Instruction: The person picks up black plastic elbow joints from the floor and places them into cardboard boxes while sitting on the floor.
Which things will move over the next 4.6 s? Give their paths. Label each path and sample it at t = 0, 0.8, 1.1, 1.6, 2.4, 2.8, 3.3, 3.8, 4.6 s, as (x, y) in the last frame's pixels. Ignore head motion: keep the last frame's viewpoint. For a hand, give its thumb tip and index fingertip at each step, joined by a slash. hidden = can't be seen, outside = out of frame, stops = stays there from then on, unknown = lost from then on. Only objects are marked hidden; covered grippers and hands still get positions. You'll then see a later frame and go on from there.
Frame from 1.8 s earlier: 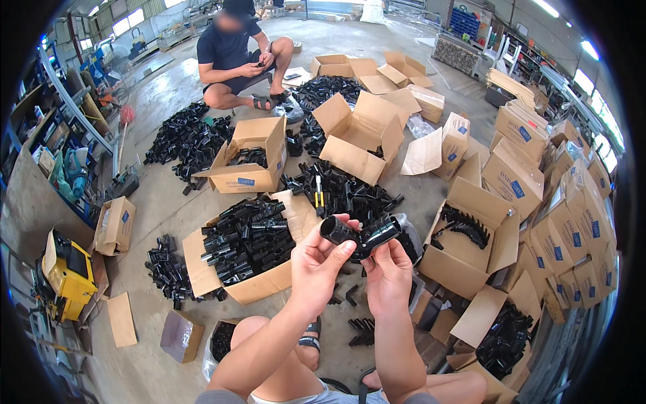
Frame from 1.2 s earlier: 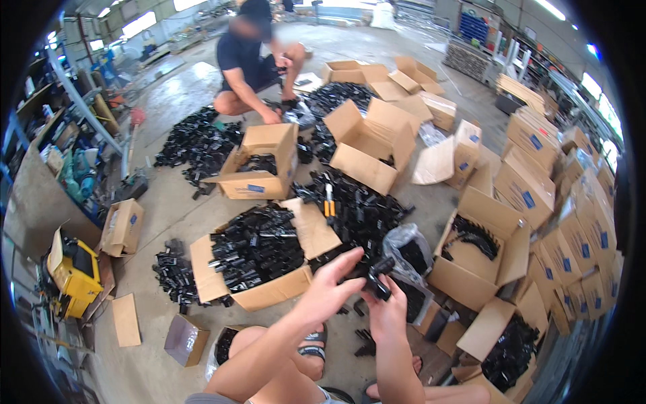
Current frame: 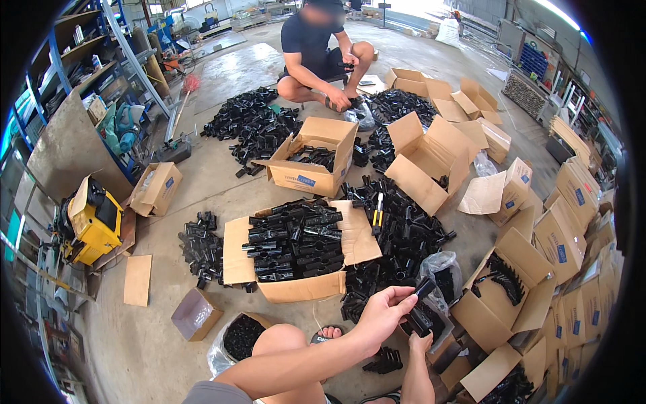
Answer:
black elbow joint: (418, 306) (419, 290) (419, 283) (422, 281) (424, 283) (422, 282) (414, 303) (423, 299) (409, 278)
left hand: (415, 297)/(415, 292) (414, 288)/(412, 274) (414, 290)/(411, 275) (415, 293)/(413, 275) (417, 292)/(413, 275) (414, 295)/(411, 276) (417, 315)/(418, 294) (420, 309)/(419, 285) (403, 265)/(401, 259)
right hand: (420, 332)/(420, 333) (430, 303)/(438, 293) (419, 295)/(425, 288) (425, 293)/(428, 293) (426, 298)/(433, 292) (424, 295)/(428, 291) (418, 323)/(419, 308) (462, 282)/(459, 282) (448, 276)/(450, 277)

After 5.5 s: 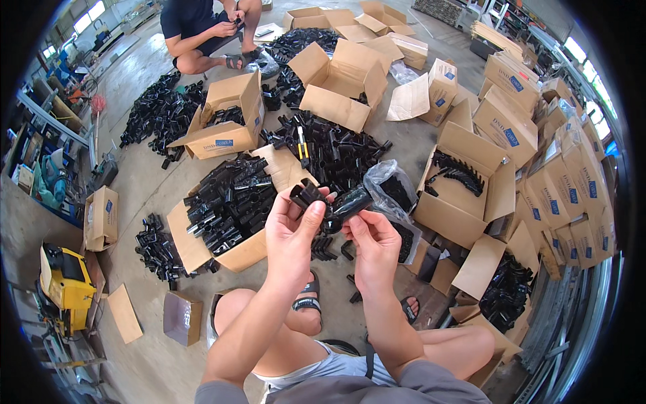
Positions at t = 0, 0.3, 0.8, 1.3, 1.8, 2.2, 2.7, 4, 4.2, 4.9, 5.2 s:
black elbow joint: (331, 206) (342, 213) (351, 234) (353, 232) (355, 229) (342, 209) (348, 204) (355, 206) (359, 206) stops
left hand: (319, 201)/(312, 190) (340, 221)/(324, 195) (343, 222)/(349, 220) (340, 223)/(346, 220) (345, 223)/(346, 217) (337, 213)/(328, 202) (343, 215)/(333, 201) (354, 218)/(345, 205) (356, 219)/(347, 205) stops
right hand: (354, 218)/(354, 211) (365, 222)/(359, 217) (356, 229)/(352, 221) (391, 210)/(388, 211) (384, 244)/(386, 244) (386, 215)/(384, 210) (361, 217)/(360, 208) (364, 222)/(368, 215) (368, 220)/(373, 213) stops

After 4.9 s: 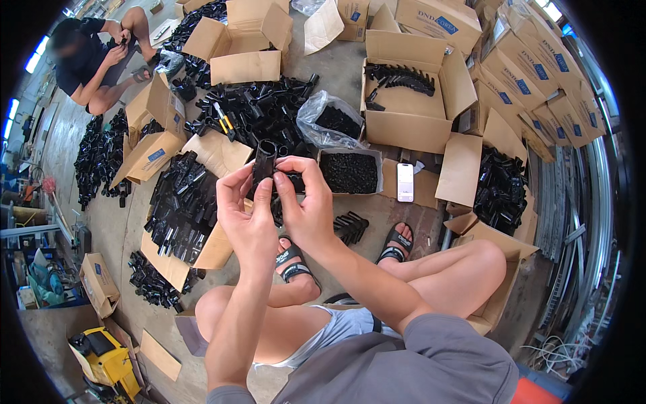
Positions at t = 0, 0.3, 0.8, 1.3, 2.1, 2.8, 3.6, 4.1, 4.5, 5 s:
black elbow joint: (264, 166) (270, 166) (266, 164) (290, 186) (516, 263) hidden hidden hidden hidden hidden
black elbow joint half: hidden hidden hidden hidden hidden hidden (307, 207) (315, 195) (320, 193) (295, 219)
black elbow joint half: hidden hidden hidden hidden hidden hidden (366, 211) (326, 192) (328, 188) (303, 212)
left hand: (265, 180)/(251, 170) (269, 180)/(256, 169) (270, 180)/(257, 169) (291, 197)/(271, 175) (272, 239)/(267, 212) (291, 214)/(290, 207) (307, 211)/(301, 209) (324, 195)/(330, 195) (332, 213)/(333, 212) (296, 248)/(293, 229)
right hand: (280, 173)/(285, 162) (286, 173)/(292, 164) (282, 171)/(284, 165) (319, 192)/(289, 179) (503, 267)/(507, 275) (377, 193)/(375, 191) (374, 217)/(378, 213) (338, 202)/(335, 190) (343, 200)/(340, 185) (306, 227)/(298, 207)

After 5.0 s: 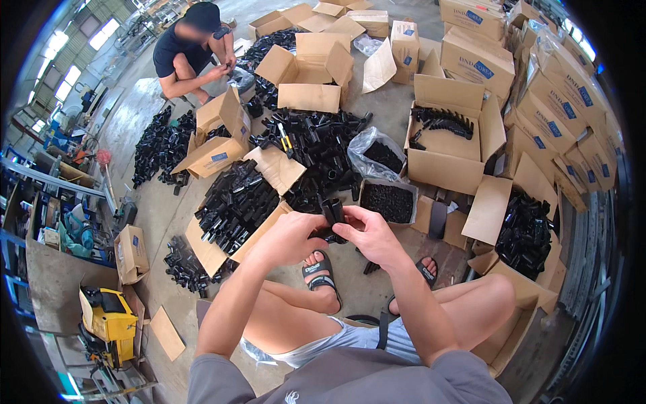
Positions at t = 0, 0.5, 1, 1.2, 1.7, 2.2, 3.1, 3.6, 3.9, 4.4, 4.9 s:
black elbow joint half: (329, 219) (341, 225) (312, 195) (304, 190) (302, 192) (314, 184) (314, 181) (318, 181) (320, 182) (320, 181) (310, 178)
black elbow joint half: (336, 215) (347, 221) (316, 196) (308, 192) (305, 193) (317, 184) (317, 182) (320, 182) (323, 183) (322, 182) (312, 180)
left hand: (324, 242)/(325, 228) (325, 240)/(333, 220) (308, 194)/(304, 184) (301, 190)/(296, 183) (298, 185)/(291, 182) (310, 181)/(303, 174) (311, 181)/(299, 171) (315, 182)/(304, 171) (316, 182)/(306, 171) (314, 187)/(305, 171) (303, 177)/(296, 171)
right hand: (336, 227)/(333, 212) (344, 229)/(344, 221) (326, 196)/(323, 190) (318, 195)/(314, 185) (313, 201)/(312, 191) (326, 188)/(324, 184) (329, 183)/(329, 175) (336, 178)/(332, 175) (333, 183)/(334, 174) (341, 177)/(333, 172) (374, 161)/(377, 157)

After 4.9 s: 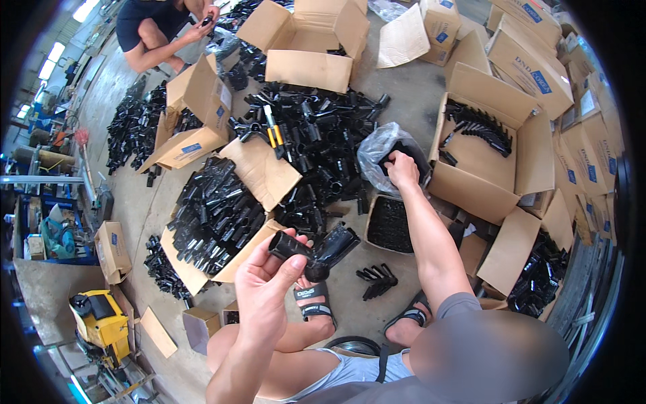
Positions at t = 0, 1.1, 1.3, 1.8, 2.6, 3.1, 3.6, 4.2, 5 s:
black elbow joint half: (314, 254) (293, 250) (290, 239) (278, 253) (304, 282) (334, 295) (326, 279) (313, 270) (290, 259)
black elbow joint half: (317, 257) (296, 253) (293, 242) (283, 255) (309, 285) (338, 298) (330, 280) (318, 272) (297, 258)
left hand: (302, 258)/(290, 232) (271, 250)/(272, 231) (261, 246)/(273, 229) (245, 261)/(261, 240) (283, 308)/(262, 258) (330, 323)/(313, 278) (313, 273)/(325, 255) (292, 263)/(300, 246) (279, 266)/(274, 242)
right hand: (390, 165)/(394, 159) (399, 167)/(402, 164) (375, 213)/(379, 205) (334, 278)/(342, 264) (348, 280)/(347, 266) (343, 271)/(339, 263) (326, 273)/(329, 244) (396, 224)/(402, 219) (314, 273)/(317, 258)

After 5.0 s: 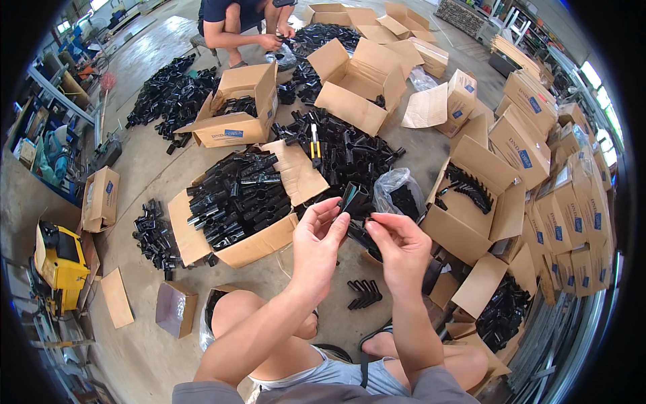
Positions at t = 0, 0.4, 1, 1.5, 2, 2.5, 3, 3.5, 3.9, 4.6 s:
black elbow joint half: (353, 214) (352, 207) (358, 208) (357, 207) (361, 211) (363, 217) (377, 252) (381, 251) (372, 263) (371, 246)
black elbow joint half: (358, 214) (358, 208) (362, 210) (362, 208) (366, 212) (368, 219) (381, 254) (384, 253) (375, 265) (374, 248)
left hand: (347, 216)/(340, 203) (350, 222)/(340, 204) (355, 224)/(347, 205) (355, 223)/(346, 202) (356, 226)/(347, 204) (360, 229)/(352, 207) (379, 255)/(378, 238) (382, 255)/(380, 236) (376, 268)/(374, 246) (368, 257)/(367, 232)
right hand: (371, 224)/(375, 215) (358, 221)/(361, 215) (364, 223)/(368, 215) (365, 222)/(366, 216) (368, 223)/(371, 216) (365, 243)/(374, 223) (386, 275)/(385, 253) (393, 275)/(393, 254) (387, 279)/(385, 260) (413, 203)/(412, 204)

